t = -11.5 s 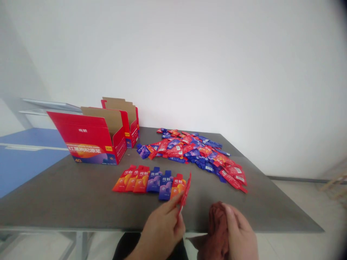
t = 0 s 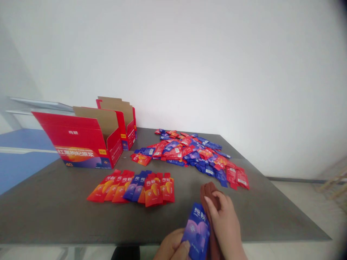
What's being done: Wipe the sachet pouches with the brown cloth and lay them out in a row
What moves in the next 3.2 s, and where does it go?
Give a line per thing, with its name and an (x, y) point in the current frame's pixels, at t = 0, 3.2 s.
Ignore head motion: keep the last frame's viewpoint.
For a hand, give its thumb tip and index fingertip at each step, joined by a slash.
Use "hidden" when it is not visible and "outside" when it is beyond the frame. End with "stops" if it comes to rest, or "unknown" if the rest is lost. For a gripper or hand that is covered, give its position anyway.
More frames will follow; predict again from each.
brown cloth: (211, 213) (217, 229)
red sachet: (141, 159) (191, 221)
right hand: (206, 199)/(210, 196) (220, 206)/(222, 203)

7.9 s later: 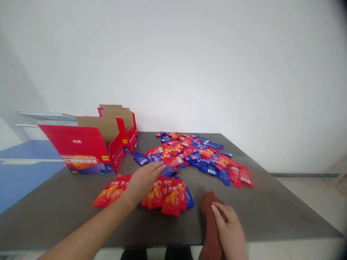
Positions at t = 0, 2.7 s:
brown cloth: (210, 226) (211, 239)
blue sachet: (167, 172) (167, 199)
left hand: (155, 177)/(164, 169) (163, 189)/(160, 188)
right hand: (212, 209)/(211, 207) (226, 242)/(218, 229)

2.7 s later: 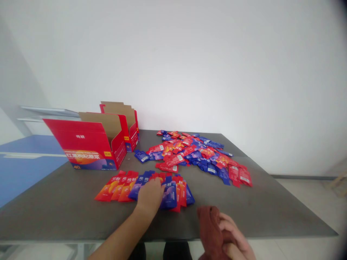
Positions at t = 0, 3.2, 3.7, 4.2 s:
brown cloth: (210, 233) outside (224, 249) (212, 232)
red sachet: (158, 178) (192, 239) (173, 233) (156, 228)
left hand: (164, 184)/(160, 184) outside/(195, 240) unknown
right hand: (224, 236)/(217, 224) (205, 243)/(196, 237) (233, 237)/(225, 226) (214, 207)/(212, 205)

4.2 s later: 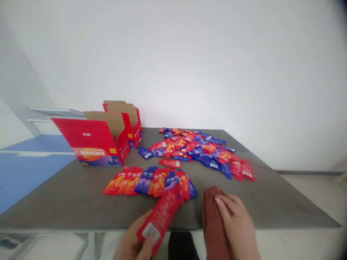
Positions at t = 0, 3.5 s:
brown cloth: (214, 222) outside
red sachet: (161, 217) (136, 182)
red sachet: (170, 163) (200, 248)
left hand: (155, 227)/(158, 213) outside/(191, 233)
right hand: (216, 199)/(214, 198) (205, 247)/(196, 238)

